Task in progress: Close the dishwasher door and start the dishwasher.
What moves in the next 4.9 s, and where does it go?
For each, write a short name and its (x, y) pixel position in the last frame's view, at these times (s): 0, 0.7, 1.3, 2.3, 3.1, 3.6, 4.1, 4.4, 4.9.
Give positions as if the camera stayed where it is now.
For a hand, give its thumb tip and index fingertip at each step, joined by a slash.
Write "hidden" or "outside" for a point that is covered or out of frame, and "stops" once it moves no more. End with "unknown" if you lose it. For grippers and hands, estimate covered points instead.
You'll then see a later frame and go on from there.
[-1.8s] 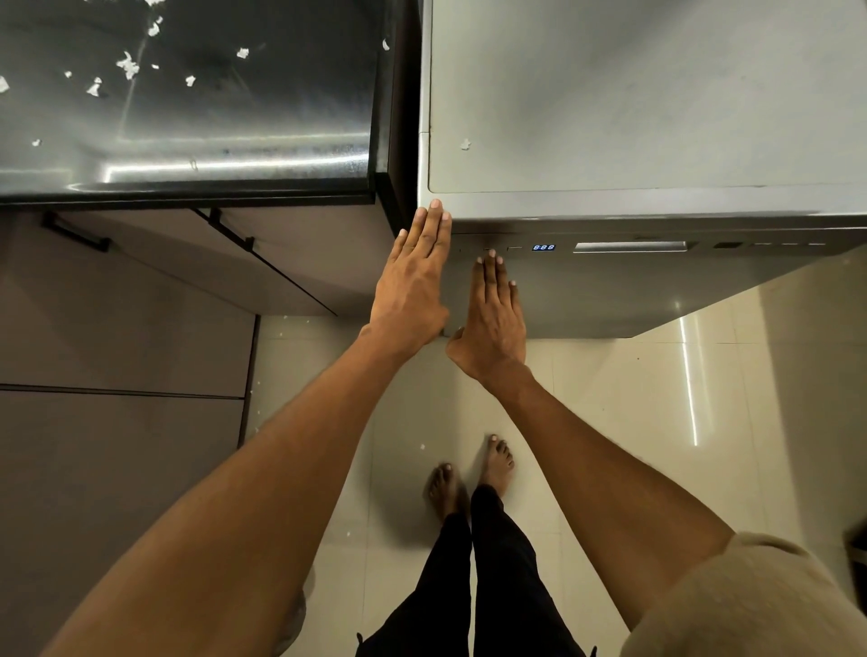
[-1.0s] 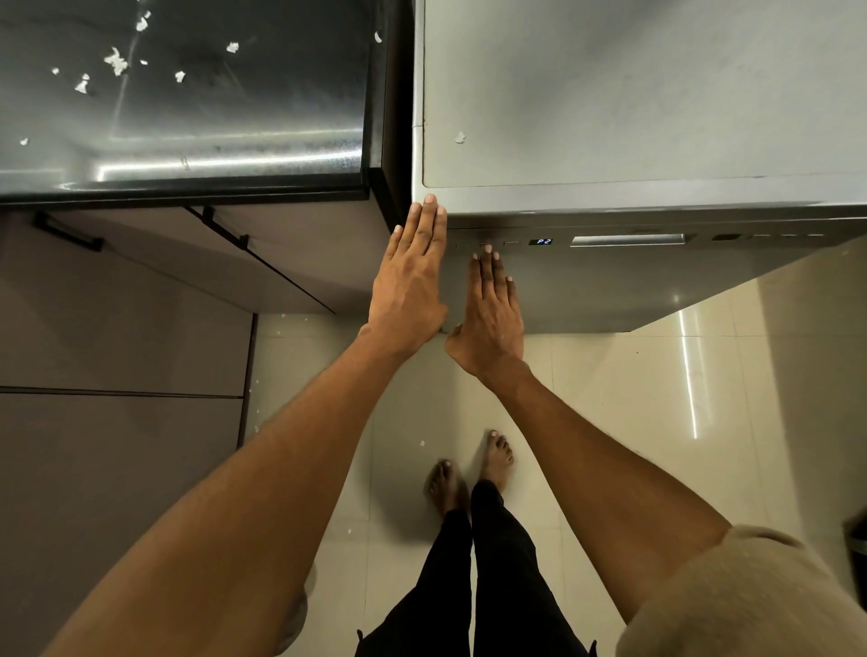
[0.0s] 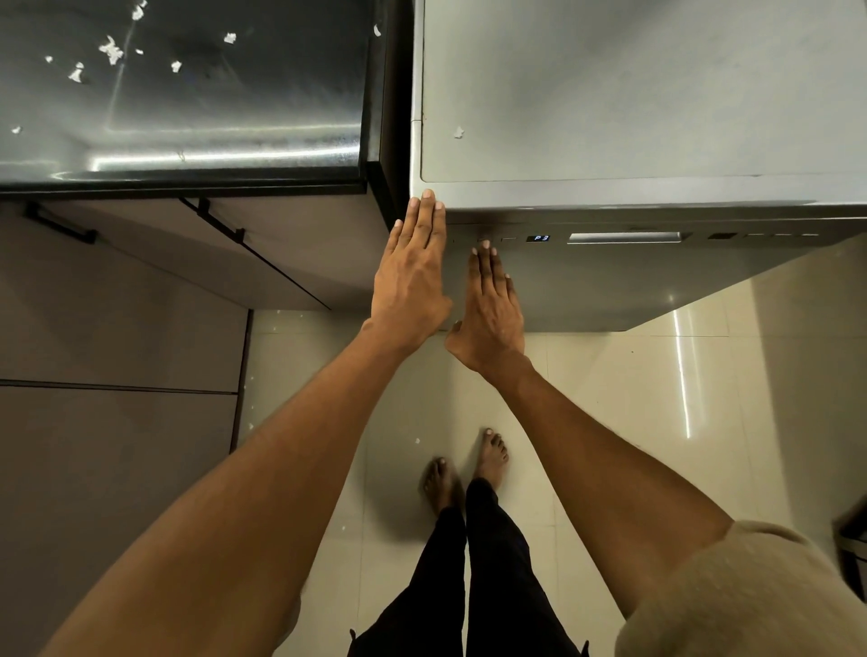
left hand: (428, 288)/(433, 203) (428, 288)/(433, 202) (428, 289)/(433, 203) (690, 272)/(716, 177) (711, 273)/(715, 177) (707, 275)/(717, 176) (602, 275)/(622, 192) (449, 280)/(456, 198) (436, 282)/(446, 195)
right hand: (451, 326)/(482, 253) (453, 328)/(480, 255) (472, 336)/(496, 266) (766, 331)/(806, 259) (756, 322)/(801, 250) (758, 322)/(804, 249) (708, 268)/(725, 198) (631, 270)/(668, 181) (609, 268)/(648, 176)

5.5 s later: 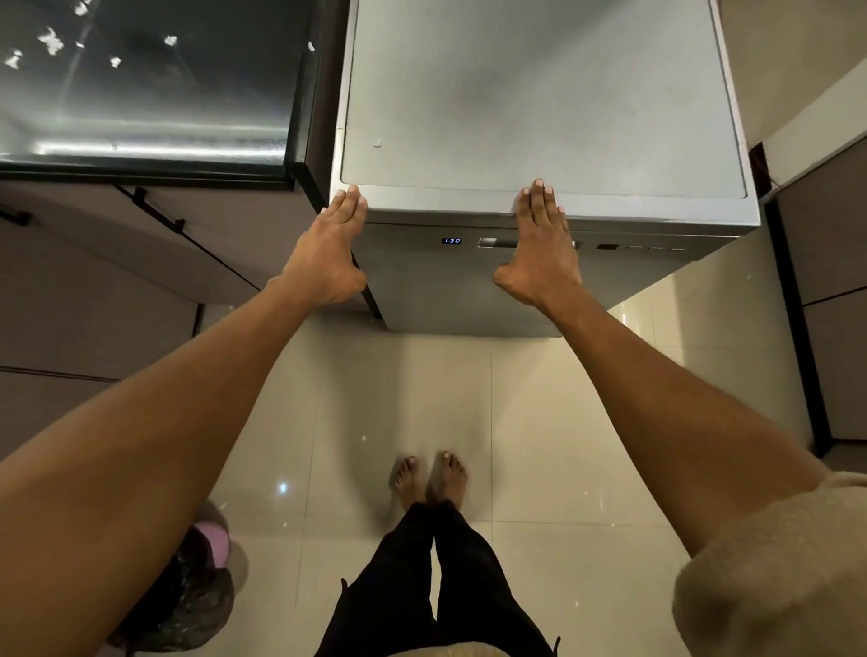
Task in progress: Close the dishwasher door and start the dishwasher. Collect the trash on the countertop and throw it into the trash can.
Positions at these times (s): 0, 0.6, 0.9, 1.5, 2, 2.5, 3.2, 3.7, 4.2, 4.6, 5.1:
bunch of small white paper scraps: (51, 42) (51, 42) (51, 42) (51, 42) (51, 42) (51, 42) (51, 42) (51, 42) (82, 24) (62, 3) outside
left hand: (353, 275)/(360, 195) (355, 273)/(361, 196) (354, 273)/(361, 196) (356, 269)/(362, 197) (303, 300)/(278, 220) (159, 223)/(122, 156) (88, 127)/(50, 84) (28, 87)/outside (54, 12)/(39, 2) (50, 32)/(21, 9) (48, 29)/(19, 6)
right hand: (502, 269)/(532, 190) (501, 269)/(532, 189) (500, 269)/(531, 190) (492, 264)/(528, 192) (375, 273)/(377, 198) (218, 195)/(212, 126) (119, 89)/(155, 39) (67, 25)/outside (76, 6)/outside outside outside

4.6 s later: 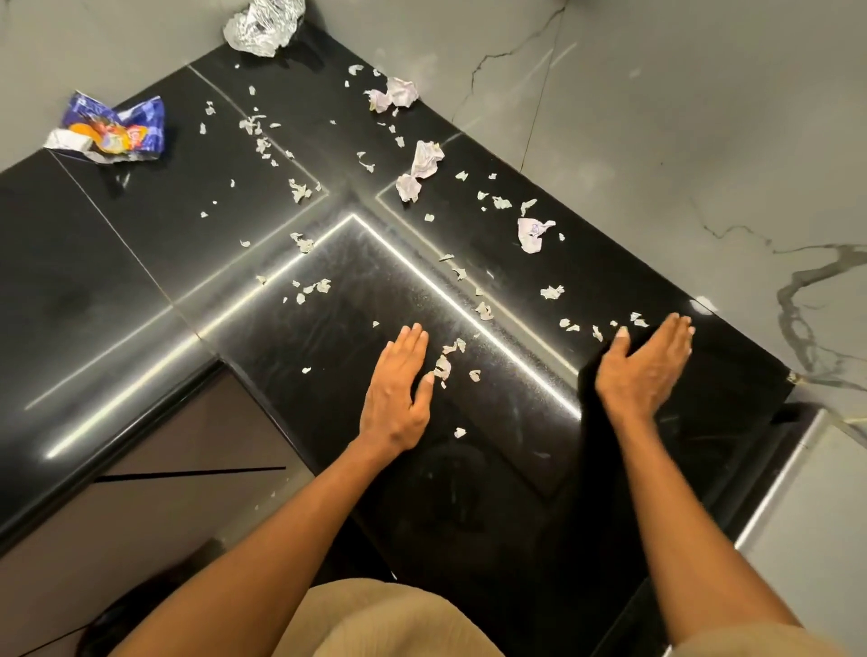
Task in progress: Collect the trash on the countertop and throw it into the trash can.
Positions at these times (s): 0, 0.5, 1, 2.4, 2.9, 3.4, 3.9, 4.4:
bunch of small white paper scraps: (457, 350) (460, 345) (456, 344) (320, 263) (349, 240) (380, 222) (416, 245) (416, 245)
left hand: (427, 374)/(421, 332) (428, 372)/(422, 330) (402, 375)/(403, 339) (206, 289)/(196, 263) (226, 284)/(213, 257) (260, 285)/(241, 254) (318, 276)/(294, 245) (350, 267)/(330, 231)
right hand: (625, 335)/(677, 321) (466, 340)/(484, 299) (454, 350)/(496, 316) (222, 340)/(219, 289) (279, 315)/(293, 268) (343, 256)/(368, 221) (466, 274)/(528, 267) (484, 249)/(520, 222)

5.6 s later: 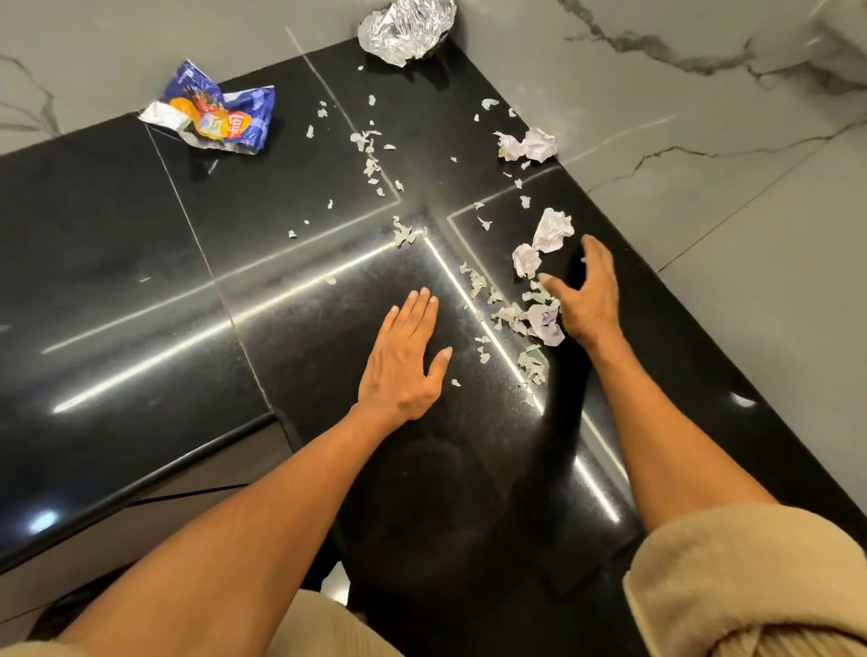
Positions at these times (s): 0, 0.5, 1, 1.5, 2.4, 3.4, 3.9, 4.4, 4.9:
blue Lay's chip packet: (214, 112) (214, 112) (214, 112) (214, 112) (214, 112) (214, 112) (221, 109) (321, 102) (321, 95)
crumpled white paper with purple marks: (545, 322) (545, 322) (504, 332) (461, 308) hidden (432, 274) stops
crumpled white paper: (526, 260) (526, 260) (526, 260) (472, 266) (469, 248) (481, 255) stops
bunch of small white paper scraps: (512, 322) (512, 322) (489, 324) (461, 295) (427, 271) (424, 280) stops
left hand: (444, 346)/(430, 296) (442, 345)/(427, 295) (439, 344)/(428, 296) (429, 335)/(427, 297) (343, 332)/(327, 287) (195, 222)/(161, 184) (205, 120)/(174, 78) (288, 146)/(287, 112) (279, 112)/(284, 101)
right hand: (540, 273)/(583, 239) (539, 228)/(569, 214) (514, 290)/(530, 272) (439, 301)/(480, 281) (392, 301)/(448, 265) (212, 236)/(246, 200) (272, 221)/(308, 183) (341, 151)/(354, 121) (384, 66)/(385, 60)

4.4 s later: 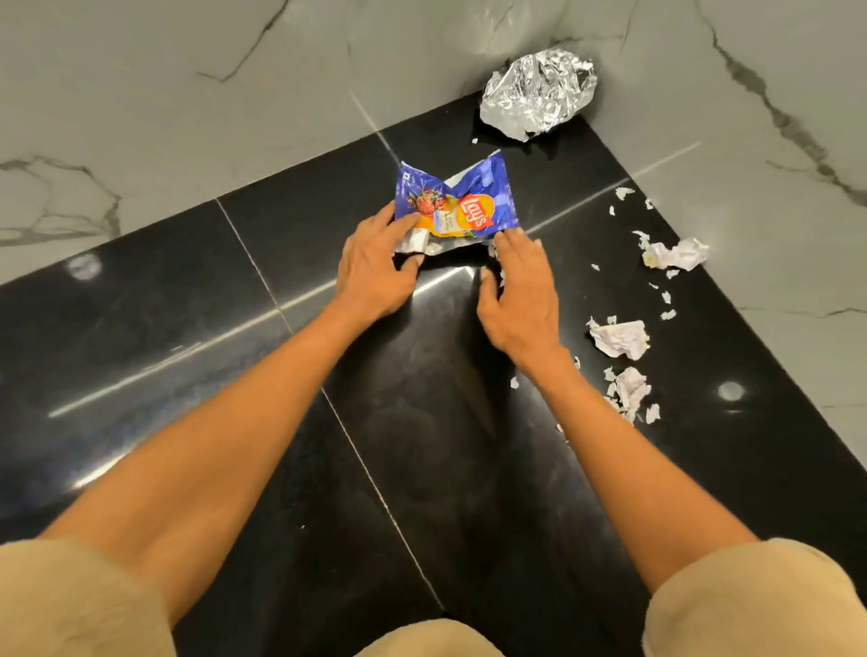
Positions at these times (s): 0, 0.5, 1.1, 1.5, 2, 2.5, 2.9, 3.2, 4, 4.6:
blue Lay's chip packet: (455, 206) (454, 196) (442, 196) (437, 207) (415, 208) (436, 207) (440, 207) (443, 203) (431, 201) (452, 262)
purple and silver foil wrapper: (538, 93) (538, 93) (545, 95) (470, 96) (474, 191) (455, 198) (456, 203) (466, 205) (446, 208) (490, 253)
left hand: (419, 262)/(413, 217) (411, 223)/(409, 202) (400, 198)/(413, 205) (399, 206)/(410, 233) (411, 221)/(416, 224) (407, 224)/(422, 192) (427, 229)/(447, 175) (448, 220)/(444, 189) (406, 209)/(401, 162) (433, 262)/(462, 246)
right hand: (489, 275)/(502, 237) (532, 165)/(524, 150) (517, 163)/(513, 155) (499, 164)/(487, 121) (460, 236)/(464, 220) (462, 240)/(471, 251) (469, 250)/(473, 255) (481, 244)/(474, 246) (462, 233)/(446, 216) (473, 263)/(471, 245)

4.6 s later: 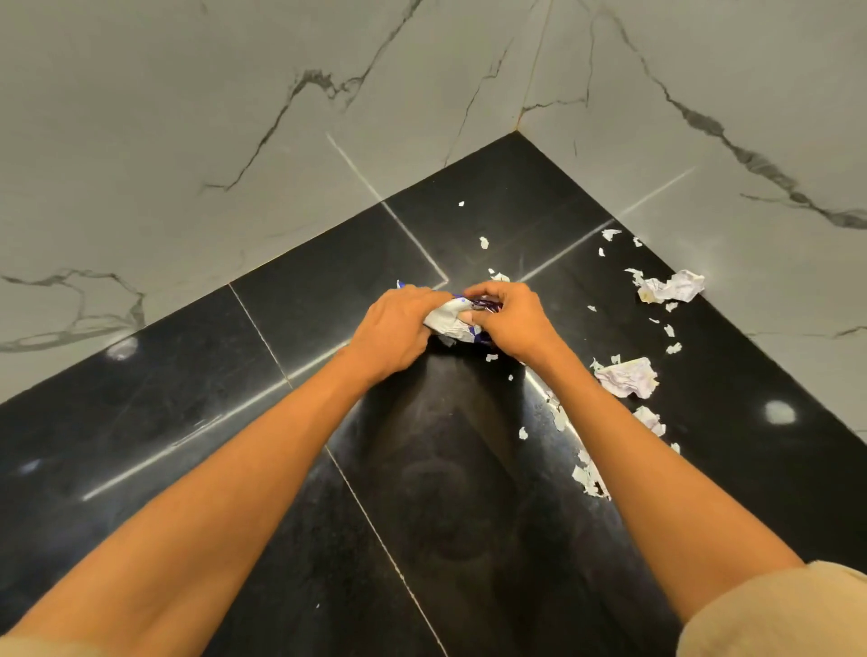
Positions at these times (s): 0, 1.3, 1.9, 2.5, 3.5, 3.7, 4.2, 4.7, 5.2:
blue Lay's chip packet: (448, 318) (502, 295) (496, 278) (527, 332) (553, 422) (554, 431) (474, 483) outside outside
purple and silver foil wrapper: (484, 306) (528, 288) (525, 268) (550, 315) (573, 392) (573, 402) (486, 453) outside outside
crumpled white paper: (649, 420) (649, 420) (649, 420) (627, 434) hidden hidden hidden hidden hidden
crumpled white paper: (626, 377) (626, 377) (626, 377) (615, 409) hidden hidden hidden hidden hidden
crumpled white paper: (671, 286) (671, 286) (625, 287) (628, 388) hidden hidden hidden hidden hidden
bunch of small white paper scraps: (587, 474) (587, 474) (587, 474) (587, 474) (595, 426) (611, 415) (505, 427) outside outside
left hand: (429, 322)/(456, 303) (499, 316)/(490, 301) (500, 300)/(483, 280) (513, 353)/(508, 330) (515, 445)/(528, 404) (508, 458)/(525, 414) (432, 519)/(443, 473) outside outside
right hand: (468, 318)/(465, 301) (528, 331)/(541, 256) (602, 299)/(607, 274) (591, 437)/(594, 391) (618, 422)/(621, 428) (636, 406)/(641, 412) (515, 432)/(528, 443) outside outside

